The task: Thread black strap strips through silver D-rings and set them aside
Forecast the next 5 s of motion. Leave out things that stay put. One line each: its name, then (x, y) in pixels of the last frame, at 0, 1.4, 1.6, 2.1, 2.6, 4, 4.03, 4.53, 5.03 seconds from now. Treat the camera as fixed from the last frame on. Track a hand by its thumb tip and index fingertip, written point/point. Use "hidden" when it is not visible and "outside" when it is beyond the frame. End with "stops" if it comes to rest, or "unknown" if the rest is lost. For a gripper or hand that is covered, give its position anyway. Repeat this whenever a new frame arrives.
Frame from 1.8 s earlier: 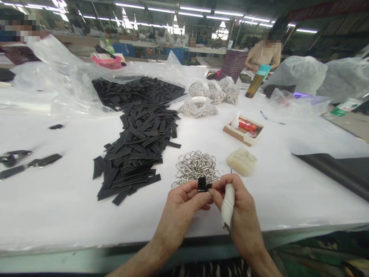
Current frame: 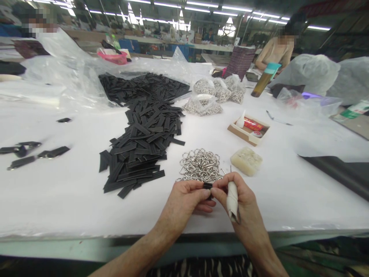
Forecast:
awl with white wrapped handle: (232, 199) (246, 203) (286, 205) (311, 184) (291, 172) (271, 181) (270, 180) (258, 165) (278, 173)
black strap strip: (208, 188) (208, 188) (210, 186) (221, 177) (221, 178) (219, 184) (219, 185) (220, 188) (213, 189)
left hand: (214, 191)/(213, 193) (213, 189)/(213, 193) (213, 187)/(215, 192) (219, 178)/(217, 183) (219, 181)/(217, 185) (222, 189)/(224, 191) (222, 189)/(224, 192) (222, 192)/(223, 200) (218, 190)/(219, 198)
right hand: (214, 186)/(220, 189) (224, 187)/(230, 189) (255, 187)/(250, 179) (277, 163)/(279, 178) (266, 157)/(269, 169) (238, 174)/(245, 186) (238, 173)/(245, 186) (234, 162)/(246, 177) (250, 164)/(257, 179)

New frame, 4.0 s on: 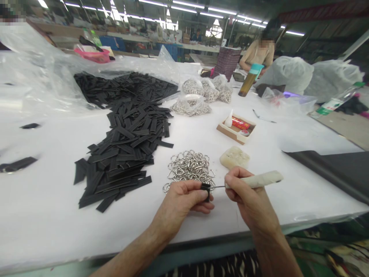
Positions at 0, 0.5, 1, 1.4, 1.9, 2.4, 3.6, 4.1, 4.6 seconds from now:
awl with white wrapped handle: (257, 181) (245, 166) (264, 173) (276, 188) (258, 195) (246, 193) (216, 199) (213, 201) (213, 202)
black strap strip: (206, 191) (207, 195) (200, 196) (196, 198) (165, 195) hidden (4, 166) stops
black strap strip: hidden hidden hidden hidden hidden hidden (148, 184) (170, 191) (192, 206)
left hand: (210, 193)/(213, 196) (211, 196)/(212, 204) (207, 195)/(208, 203) (202, 196)/(202, 203) (174, 192)/(177, 198) (36, 175)/(18, 165) (138, 185)/(144, 185) (174, 190)/(176, 198) (200, 208)/(202, 204)
right hand: (226, 176)/(233, 188) (222, 165)/(234, 179) (237, 166)/(244, 181) (241, 174)/(245, 186) (233, 187)/(236, 180) (225, 189)/(227, 178) (217, 190)/(211, 188) (215, 192)/(209, 191) (207, 189)/(206, 189)

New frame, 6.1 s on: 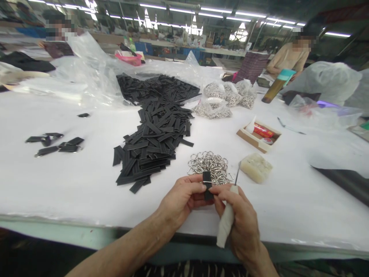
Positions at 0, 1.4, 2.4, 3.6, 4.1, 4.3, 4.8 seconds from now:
awl with white wrapped handle: (228, 215) (232, 201) stops
left hand: (209, 187)/(208, 180) (212, 187)/(217, 186) (215, 195)/(218, 196) (214, 192)/(214, 195) stops
right hand: (219, 199)/(214, 200) (216, 186)/(220, 185) (217, 187)/(224, 188) stops

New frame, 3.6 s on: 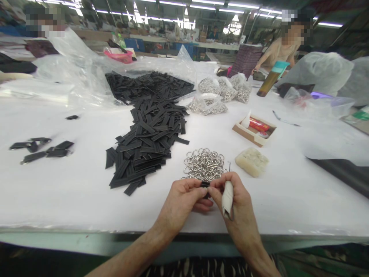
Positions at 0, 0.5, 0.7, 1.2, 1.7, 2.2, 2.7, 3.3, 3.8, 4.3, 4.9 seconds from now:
awl with white wrapped handle: (228, 197) (228, 198) (228, 197) (229, 197) (288, 200) (317, 185) (298, 173) (321, 191) (277, 181) (264, 176) (276, 166)
black strap strip: (205, 187) (205, 187) (206, 186) (205, 187) (205, 186) (213, 181) (215, 182) (215, 184) (216, 187) (218, 189) (213, 190)
left hand: (211, 189)/(211, 192) (211, 189)/(210, 192) (211, 189)/(210, 192) (209, 188)/(210, 192) (211, 183)/(211, 190) (219, 181)/(218, 187) (222, 182)/(219, 188) (219, 184)/(221, 190) (220, 189)/(223, 192) (222, 191)/(224, 196) (219, 190)/(220, 199)
right hand: (212, 186)/(218, 187) (213, 186)/(218, 189) (213, 185)/(218, 188) (214, 185)/(219, 188) (266, 181)/(255, 176) (277, 162)/(281, 176) (271, 159)/(274, 169) (272, 171)/(276, 184) (241, 174)/(249, 185) (236, 174)/(243, 184) (244, 167)/(253, 176)

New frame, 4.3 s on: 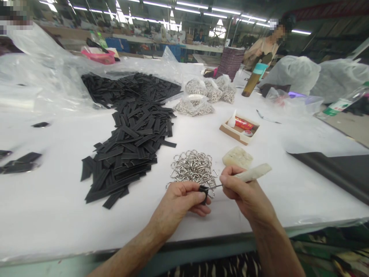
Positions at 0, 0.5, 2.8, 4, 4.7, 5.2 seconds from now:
awl with white wrapped handle: (247, 176) (257, 166) (236, 201) (212, 215) (205, 219) (216, 222)
black strap strip: (204, 194) (199, 195) (39, 154) stops
black strap strip: hidden hidden hidden (180, 193) (196, 198) (195, 195)
silver D-ring: hidden hidden hidden hidden (202, 186) (197, 192)
left hand: (208, 194)/(211, 199) (205, 194)/(206, 203) (100, 201)/(107, 191) (184, 193)/(188, 193) (200, 200)/(207, 204) (198, 196)/(196, 177)
right hand: (221, 176)/(229, 186) (228, 168)/(238, 177) (215, 194)/(218, 185) (222, 201)/(210, 201) (210, 196)/(201, 189) (212, 202)/(206, 198)

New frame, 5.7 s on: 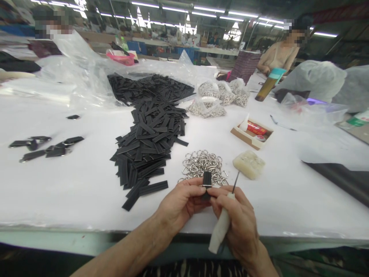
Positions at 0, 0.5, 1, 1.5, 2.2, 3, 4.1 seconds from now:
awl with white wrapped handle: (223, 222) (222, 217) (228, 204) (229, 202) stops
left hand: (208, 189)/(207, 183) (212, 185)/(205, 185) (213, 191)/(215, 191) (212, 192)/(212, 194) (213, 193)/(215, 196) (212, 190)/(209, 195) (213, 190)/(210, 195)
right hand: (217, 201)/(211, 208) (215, 193)/(216, 195) (214, 189)/(219, 187) (214, 188)/(219, 188) (213, 190)/(218, 191) (211, 184)/(217, 189) (213, 186)/(218, 189)

